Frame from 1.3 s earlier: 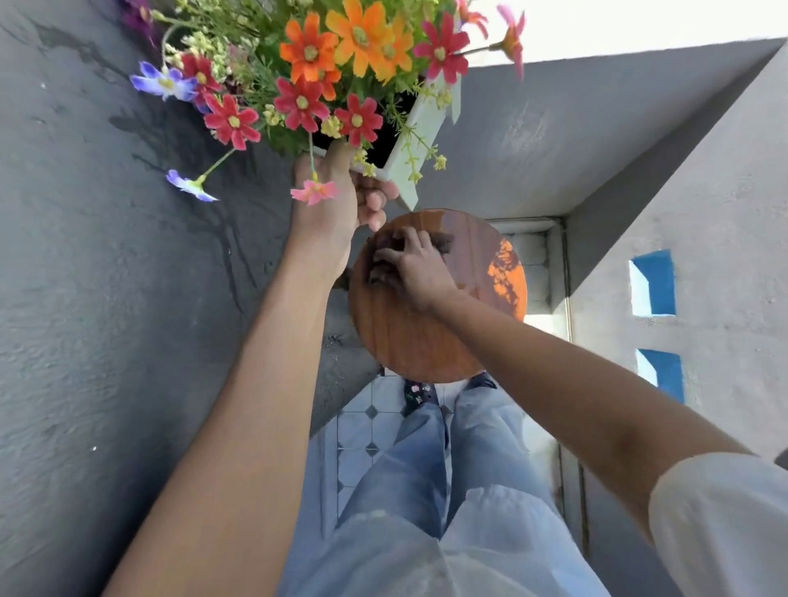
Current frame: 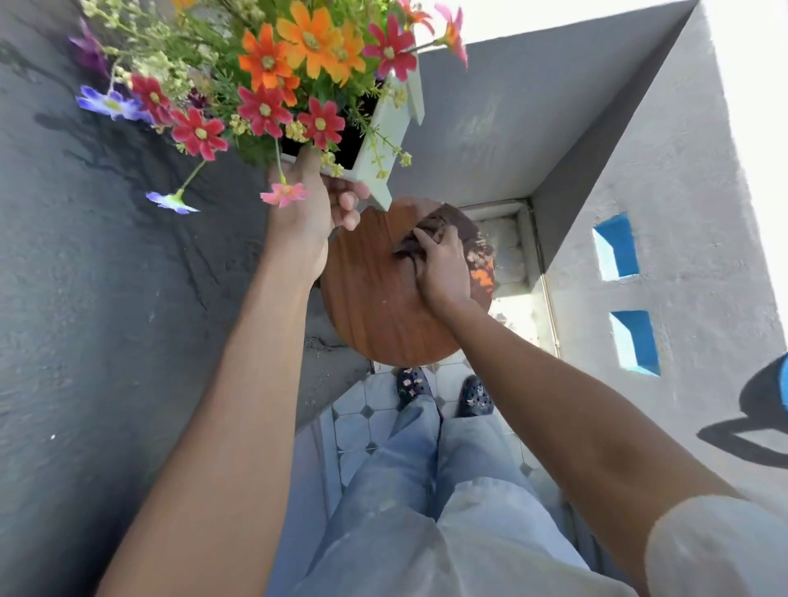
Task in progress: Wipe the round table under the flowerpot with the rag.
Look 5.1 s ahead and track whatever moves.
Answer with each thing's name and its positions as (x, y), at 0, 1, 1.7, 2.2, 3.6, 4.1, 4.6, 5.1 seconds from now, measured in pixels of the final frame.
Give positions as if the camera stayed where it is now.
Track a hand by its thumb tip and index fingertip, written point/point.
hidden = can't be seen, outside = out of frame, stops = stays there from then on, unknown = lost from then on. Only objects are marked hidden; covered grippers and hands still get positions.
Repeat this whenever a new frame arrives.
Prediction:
white flowerpot with colorful flowers: (302, 80) (311, 84) (304, 91) (295, 79) (286, 59) (321, 133) (379, 240) (422, 271)
brown rag: (438, 231) (453, 265) (411, 272) (451, 248) (397, 200) (445, 241) (468, 301) (543, 348)
left hand: (312, 156)/(338, 169) (321, 163)/(358, 178) (315, 171)/(339, 181) (302, 155)/(324, 161) (302, 132)/(328, 157) (326, 202)/(352, 210) (394, 295)/(407, 294) (448, 324)/(469, 313)
right hand: (420, 253)/(418, 230) (453, 261)/(444, 238) (407, 293)/(407, 267) (460, 262)/(464, 239) (390, 213)/(389, 193) (449, 257)/(445, 237) (481, 318)/(471, 294) (549, 343)/(538, 339)

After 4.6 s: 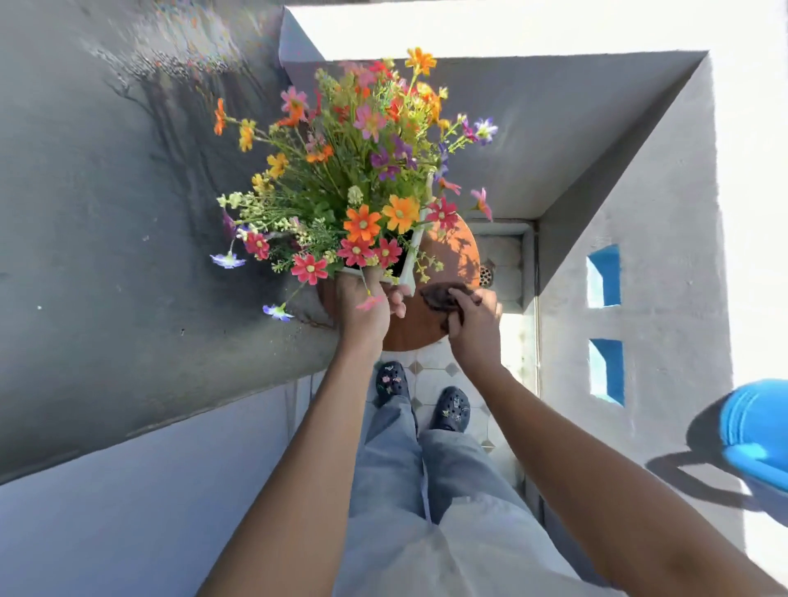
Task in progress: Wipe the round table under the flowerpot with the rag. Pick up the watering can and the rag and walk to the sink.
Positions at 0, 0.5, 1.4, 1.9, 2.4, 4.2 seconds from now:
white flowerpot with colorful flowers: (367, 215) (404, 253) (395, 257) (395, 257) (395, 257) hidden
brown rag: (448, 297) (509, 351) outside outside outside (485, 336)
blue watering can: (760, 431) (760, 431) (760, 431) outside (728, 355) (490, 333)
left hand: (373, 270)/(385, 271) (421, 309)/(441, 302) outside outside outside (486, 321)/(484, 323)
right hand: (457, 315)/(453, 291) (515, 347)/(506, 343) outside outside outside (502, 329)/(498, 327)

